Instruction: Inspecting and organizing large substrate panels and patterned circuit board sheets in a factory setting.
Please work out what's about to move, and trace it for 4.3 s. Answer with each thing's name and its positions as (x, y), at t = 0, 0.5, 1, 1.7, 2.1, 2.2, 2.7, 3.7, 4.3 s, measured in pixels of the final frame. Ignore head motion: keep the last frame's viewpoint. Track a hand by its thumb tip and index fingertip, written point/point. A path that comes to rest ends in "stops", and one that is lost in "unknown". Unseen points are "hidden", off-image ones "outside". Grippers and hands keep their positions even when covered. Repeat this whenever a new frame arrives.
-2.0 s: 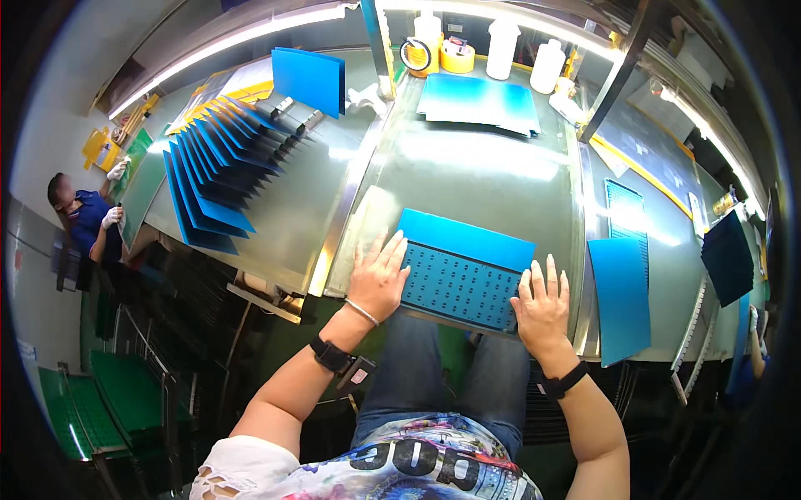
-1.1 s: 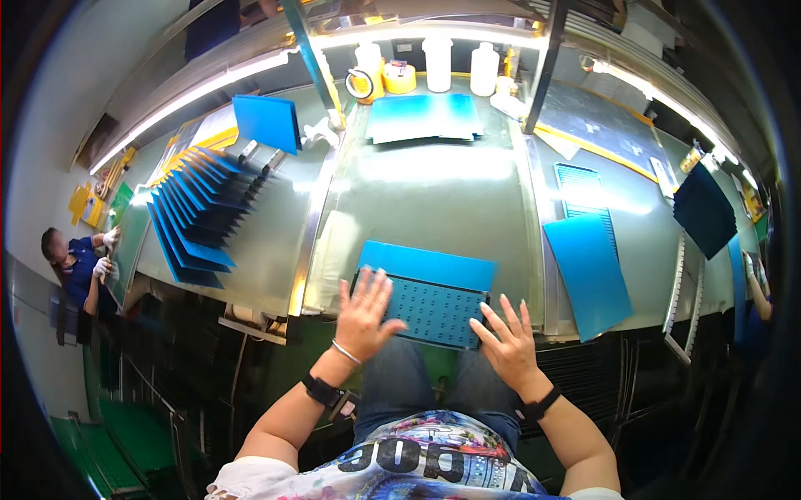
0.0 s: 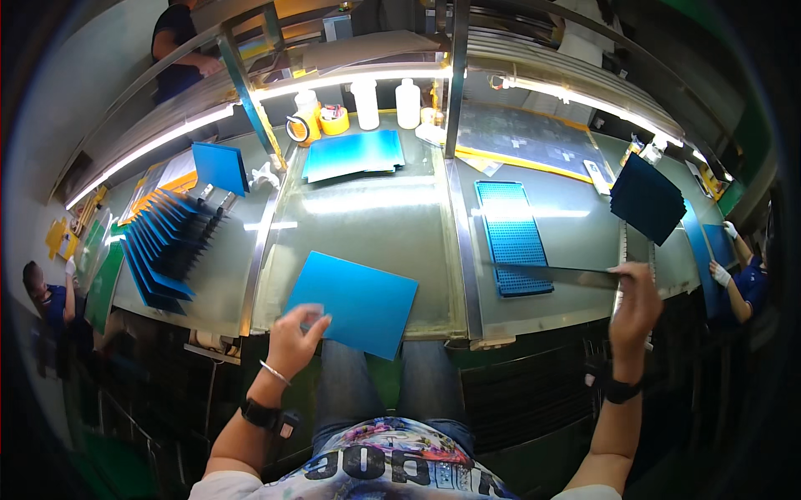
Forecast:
wide blue panel: (353, 301) (330, 288) stops
wide blue panel: (559, 271) (491, 318) (444, 301) (449, 296) (417, 247) (376, 202) (347, 157) stops
clear film with printed circles: hidden (479, 319) (429, 298) (432, 280) (555, 221) (570, 212) (493, 273) (356, 334) (375, 357)
left hand: (333, 325)/(322, 315) (450, 360)/(450, 370) (421, 323)/(432, 328) (400, 299)/(446, 314) (388, 270)/(392, 275) (354, 232)/(366, 234) (382, 163)/(389, 171) (264, 285)/(310, 308) (321, 371)/(318, 367)
right hand: (620, 276)/(616, 271) (502, 254)/(500, 237) (452, 301)/(460, 283) (456, 319)/(454, 325) (646, 289)/(638, 280) (659, 294)/(654, 287) (579, 296)/(576, 301) (427, 317)/(444, 287) (429, 349)/(426, 351)

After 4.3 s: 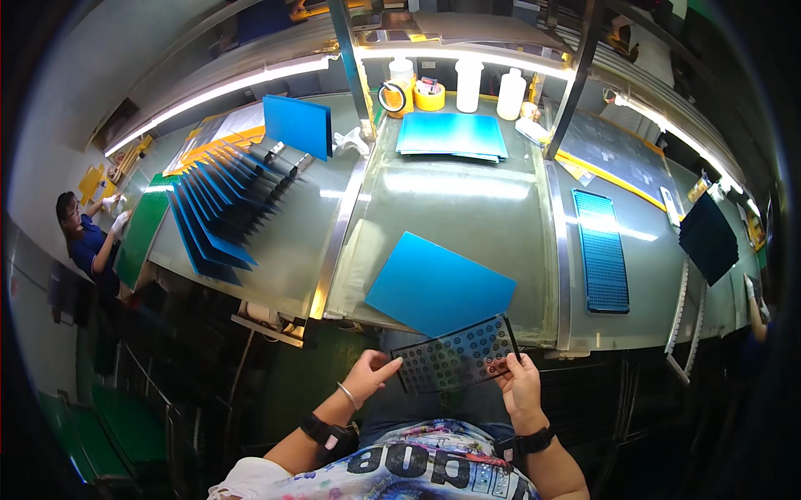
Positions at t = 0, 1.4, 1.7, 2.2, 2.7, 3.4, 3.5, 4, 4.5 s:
clear film with printed circles: (457, 355) (450, 300) (450, 299) (450, 300) (449, 299) (454, 303) (454, 304) (450, 301) (448, 299)
left hand: (395, 362)/(388, 356) (391, 306)/(389, 304) (392, 304)/(390, 302) (394, 305)/(383, 303) (393, 305)/(393, 282) (410, 295)/(407, 269) (412, 292)/(407, 265) (398, 285)/(378, 264) (403, 289)/(399, 289)
right hand: (513, 354)/(510, 356) (505, 338)/(514, 336) (504, 339)/(514, 337) (505, 339)/(514, 338) (507, 334)/(515, 314) (510, 311)/(514, 289) (509, 311)/(515, 288) (499, 341)/(517, 309) (500, 340)/(521, 301)

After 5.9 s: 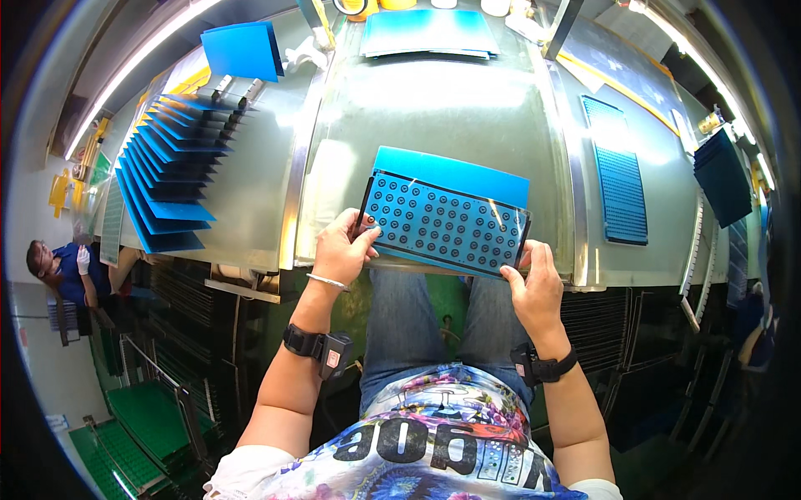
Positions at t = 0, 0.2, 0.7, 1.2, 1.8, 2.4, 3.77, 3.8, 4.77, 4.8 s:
wide blue panel: (448, 206) (448, 206) (448, 206) (448, 206) (448, 206) (448, 206) (546, 278) (554, 274) hidden hidden
clear film with printed circles: (443, 224) (444, 225) (443, 226) (438, 226) (446, 229) (446, 229) (535, 302) (543, 299) hidden hidden
left hand: (377, 231)/(373, 226) (378, 233)/(373, 228) (375, 236)/(365, 227) (371, 235)/(356, 199) (392, 226)/(387, 189) (404, 217)/(375, 177) (457, 255)/(449, 271) (461, 263)/(452, 280) (416, 253)/(402, 218) (416, 252)/(403, 217)
right hand: (508, 269)/(525, 250) (509, 270)/(526, 249) (510, 271)/(526, 246) (513, 266)/(533, 229) (507, 248)/(521, 214) (505, 291)/(523, 251) (599, 335)/(596, 309) (603, 331)/(602, 306) unknown

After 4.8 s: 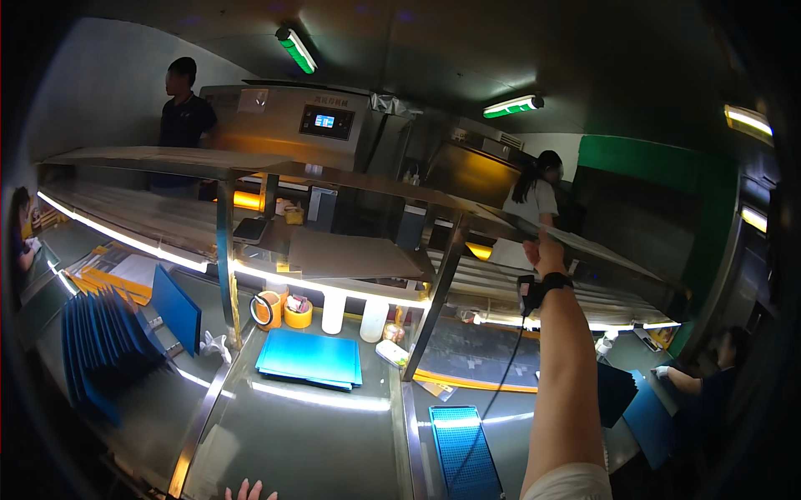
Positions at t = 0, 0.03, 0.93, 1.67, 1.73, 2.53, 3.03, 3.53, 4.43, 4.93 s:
long blue panel: (466, 456) (466, 456) (466, 456) (466, 456) (466, 456) (466, 456) (466, 456) (465, 493) outside outside
clear film with dense grid pattern: (466, 456) (466, 456) (466, 456) (466, 456) (466, 456) (466, 456) (466, 456) (466, 492) outside outside
long blue panel: (175, 309) (175, 309) (175, 309) (175, 298) (177, 298) (117, 360) (296, 494) stops
left hand: outside/(273, 494) outside/(273, 494) (247, 471)/(241, 453) (208, 316)/(190, 317) (205, 316)/(187, 319) (102, 417)/(113, 434) (214, 481)/(203, 490) (221, 477)/(204, 481) outside/(335, 471) outside
right hand: (543, 229)/(538, 234) (543, 231)/(539, 236) outside/(473, 489) outside outside outside outside outside outside outside

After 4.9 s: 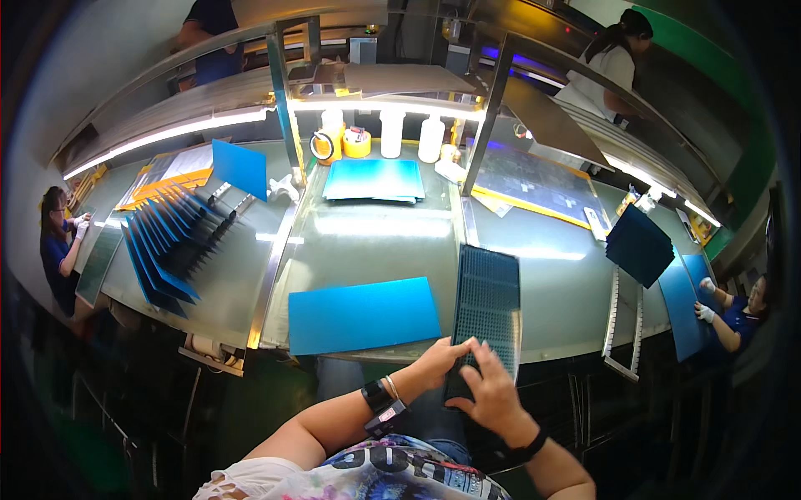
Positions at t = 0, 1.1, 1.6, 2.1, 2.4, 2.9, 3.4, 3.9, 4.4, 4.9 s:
long blue panel: (486, 319) (484, 332) (460, 333) (508, 308) stops
clear film with dense grid pattern: (486, 319) (483, 332) (493, 310) (526, 304) (439, 312) (362, 316) stops
left hand: (472, 339)/(478, 348) (453, 327)/(473, 338) (448, 329)/(455, 334) (455, 309)/(462, 322) (337, 289)/(372, 296) (298, 340)/(299, 342) (294, 344)/(292, 342) (301, 350)/(289, 351) (301, 350)/(303, 327) (310, 325)/(300, 303)
right hand: (454, 395)/(468, 367) (461, 401)/(462, 394) (510, 359)/(503, 359) (583, 347)/(584, 342) (505, 342)/(508, 331) (442, 331)/(450, 332) (438, 331)/(449, 332) (445, 330)/(456, 331) (437, 308)/(430, 289) (435, 295)/(426, 272)

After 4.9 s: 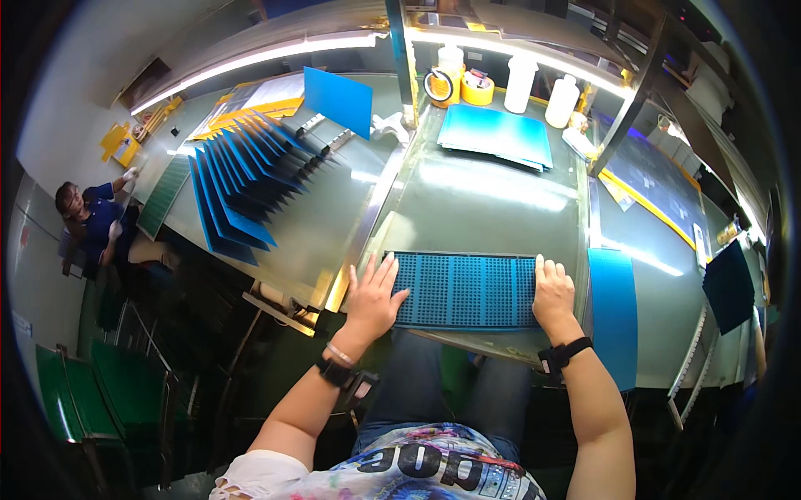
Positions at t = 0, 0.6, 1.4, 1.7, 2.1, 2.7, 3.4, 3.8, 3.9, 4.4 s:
long blue panel: (613, 317) (613, 317) (613, 317) (616, 321) (635, 310) (580, 338) (571, 338) (571, 366) (569, 383) (587, 334)
clear film with dense grid pattern: (461, 291) (463, 315) hidden hidden hidden hidden hidden hidden hidden hidden
long blue panel: (461, 291) (461, 291) (505, 286) (428, 273) (447, 306) (454, 305) stops
clear film with dense grid pattern: hidden hidden hidden hidden hidden (576, 335) (566, 335) (566, 363) (564, 380) (585, 332)
left hand: (404, 292)/(397, 264) (403, 289)/(392, 260) (435, 312)/(442, 305) (405, 281)/(413, 276) (455, 331)/(466, 338) (549, 348)/(564, 362) (550, 358)/(559, 364) (531, 386)/(535, 384) (527, 394)/(530, 389) (477, 310)/(496, 287)
right hand: (545, 284)/(543, 255) (539, 349)/(543, 324) (585, 395)/(605, 367) (600, 386)/(608, 364) (654, 383)/(656, 370) (597, 396)/(591, 385) (524, 422)/(543, 407) (616, 382)/(644, 355) (635, 371)/(665, 342) (648, 372)/(651, 356)

